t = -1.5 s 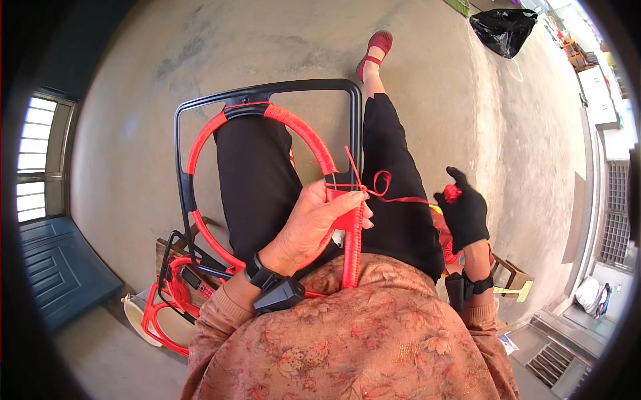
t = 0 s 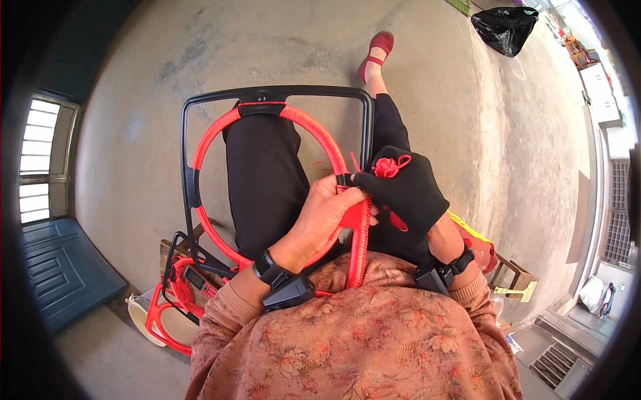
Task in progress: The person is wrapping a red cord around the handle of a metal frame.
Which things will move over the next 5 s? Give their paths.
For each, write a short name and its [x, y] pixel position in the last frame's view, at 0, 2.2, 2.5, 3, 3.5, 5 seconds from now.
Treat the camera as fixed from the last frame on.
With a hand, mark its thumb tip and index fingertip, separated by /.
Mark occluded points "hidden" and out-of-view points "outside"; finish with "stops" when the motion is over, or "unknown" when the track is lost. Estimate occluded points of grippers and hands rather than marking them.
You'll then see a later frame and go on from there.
bundle of red cord: [389, 175] [372, 230] [299, 177] [418, 181] [460, 197] [421, 197]
left hand: [365, 184]/[375, 189] [335, 178]/[340, 174] [321, 179]/[296, 157] [327, 170]/[328, 165] [340, 181]/[348, 168] [345, 181]/[355, 175]
right hand: [362, 177]/[378, 181] [350, 222]/[340, 173] [358, 162]/[379, 115] [417, 174]/[419, 162] [470, 184]/[465, 181] [440, 161]/[433, 174]

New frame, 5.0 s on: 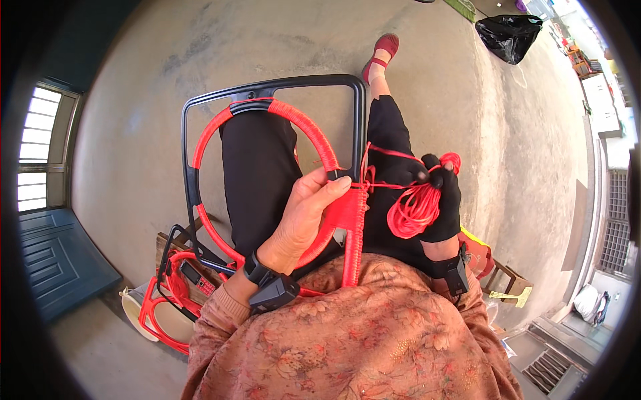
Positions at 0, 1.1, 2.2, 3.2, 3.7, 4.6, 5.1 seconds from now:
bundle of red cord: [421, 200] [408, 195] [386, 186] [393, 178] [380, 177] [430, 119] [300, 166]
left hand: [347, 181]/[356, 175] [333, 175]/[340, 184] [354, 178]/[367, 183] [358, 182]/[365, 183] [356, 178]/[366, 190] [309, 158]/[326, 144] [329, 186]/[330, 166]
right hand: [441, 165]/[433, 178] [383, 198]/[387, 179] [382, 190]/[372, 157] [394, 183]/[388, 163] [368, 182]/[368, 165] [420, 134]/[428, 109] [376, 173]/[373, 156]

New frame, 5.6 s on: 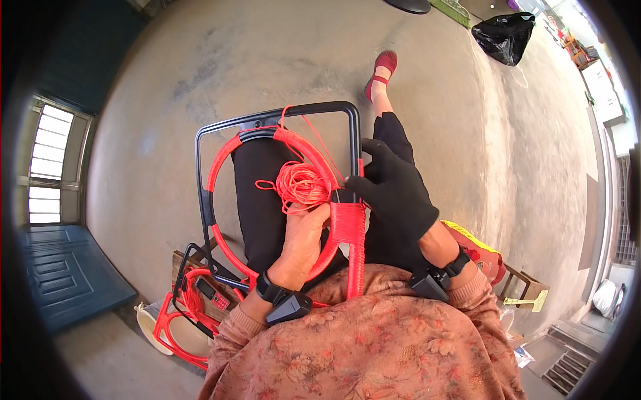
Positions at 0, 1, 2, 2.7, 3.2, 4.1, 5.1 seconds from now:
bundle of red cord: [302, 186] [304, 187] [477, 196] [397, 200] [378, 221] [414, 222] [537, 235]
left hand: [335, 200]/[335, 187] [338, 200]/[346, 183] [330, 188]/[351, 182] [347, 203]/[358, 192] [348, 202]/[356, 191] [364, 207]/[367, 198] [353, 194]/[360, 198]
right hand: [353, 185]/[361, 151] [366, 197]/[365, 161] [484, 186]/[468, 173] [385, 195]/[382, 180] [379, 228]/[358, 196] [386, 222]/[388, 219] [549, 228]/[542, 235]

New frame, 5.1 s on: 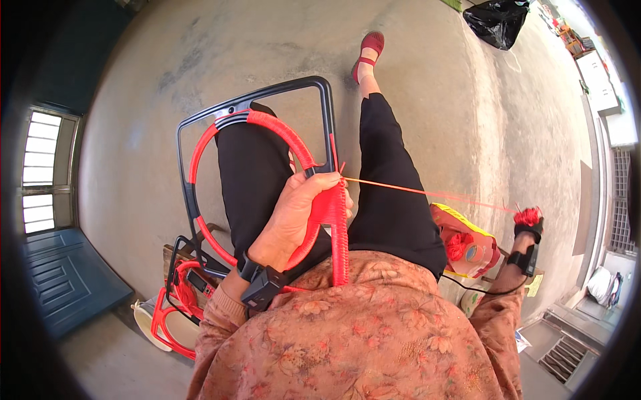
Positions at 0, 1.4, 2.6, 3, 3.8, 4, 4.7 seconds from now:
bundle of red cord: [528, 217] [424, 177] [392, 194] [390, 192] [402, 156] [383, 157] [371, 159]
left hand: [337, 176]/[345, 180] [306, 175]/[306, 164] [309, 172]/[332, 173] [313, 171]/[331, 169] [337, 178]/[349, 187] [341, 178]/[352, 188] [347, 179]/[356, 186]
right hand: [541, 209]/[533, 217] [394, 192]/[392, 164] [378, 185]/[374, 184] [386, 177]/[377, 174] [380, 151]/[378, 145] [360, 158]/[363, 151] [363, 161]/[362, 151]

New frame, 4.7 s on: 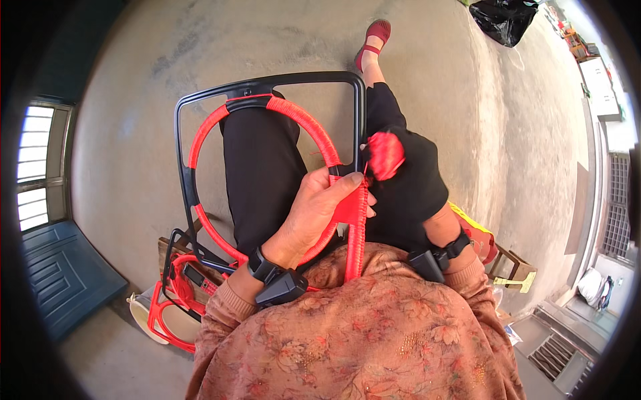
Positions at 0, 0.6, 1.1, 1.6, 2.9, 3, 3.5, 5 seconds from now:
bundle of red cord: [384, 156] [388, 183] [425, 188] [416, 125] [404, 120] [357, 104] [440, 180] [424, 186]
left hand: [358, 175]/[367, 182] [331, 174]/[337, 184] [349, 180]/[359, 181] [330, 170]/[333, 152] [348, 185]/[357, 185] [350, 188]/[360, 188] [339, 171]/[343, 153] [355, 186]/[359, 177]
right hand: [375, 158]/[375, 148] [363, 192]/[369, 181] [438, 164]/[421, 154] [408, 145]/[415, 118] [400, 98]/[387, 88] [349, 97]/[333, 92] [431, 182]/[418, 164] [397, 200]/[393, 193]

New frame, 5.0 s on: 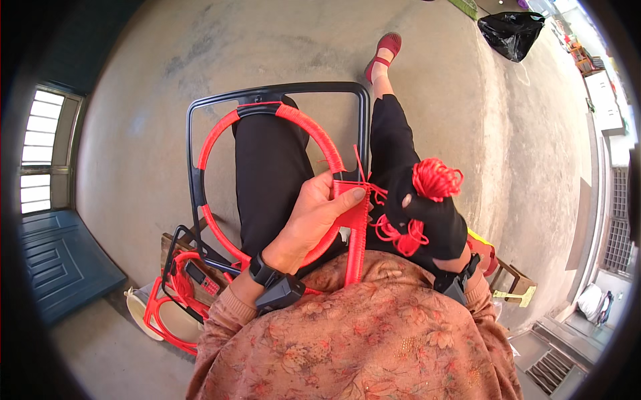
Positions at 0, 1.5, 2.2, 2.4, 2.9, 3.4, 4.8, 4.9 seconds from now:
black metal frame with red-wrapped ring: [277, 187] [297, 184] [294, 188] [288, 185] [286, 186] [290, 185] [286, 183] [286, 182]
bundle of red cord: [429, 192] [387, 231] [449, 186] [442, 213] [489, 224] [412, 214] [320, 154] [311, 169]
left hand: [363, 190]/[367, 182] [353, 180]/[362, 183] [344, 187]/[335, 168] [353, 186]/[355, 180] [355, 185]/[368, 182] [358, 185]/[370, 182] [325, 186]/[331, 160] [333, 189]/[342, 167]
right hand: [402, 204]/[399, 198] [362, 212]/[360, 172] [424, 191]/[422, 167] [433, 214]/[435, 200] [500, 211]/[495, 213] [405, 203]/[396, 199] [405, 182]/[402, 166] [382, 189]/[377, 173]

